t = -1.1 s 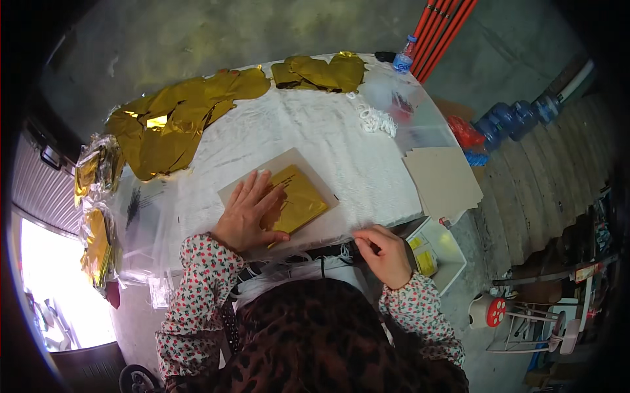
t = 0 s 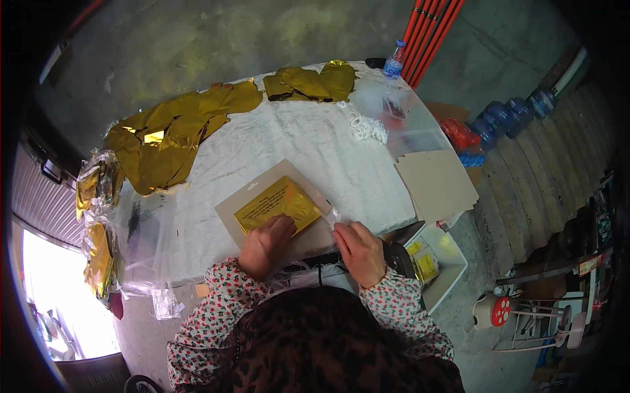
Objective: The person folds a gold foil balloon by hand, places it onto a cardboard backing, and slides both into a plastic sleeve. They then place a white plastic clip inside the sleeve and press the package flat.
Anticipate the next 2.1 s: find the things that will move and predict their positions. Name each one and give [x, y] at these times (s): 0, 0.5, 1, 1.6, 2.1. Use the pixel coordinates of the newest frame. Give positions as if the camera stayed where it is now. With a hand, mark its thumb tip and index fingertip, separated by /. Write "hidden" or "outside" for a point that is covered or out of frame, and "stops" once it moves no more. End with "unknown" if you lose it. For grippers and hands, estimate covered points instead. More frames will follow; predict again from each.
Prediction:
left hand: [291, 231]/[290, 226] [291, 233]/[291, 229] [294, 240]/[294, 230] [279, 255]/[281, 234] [245, 236]/[247, 218]
right hand: [336, 235]/[338, 228] [330, 233]/[333, 219] [330, 227]/[327, 211] [307, 210]/[306, 196] [313, 206]/[310, 191]

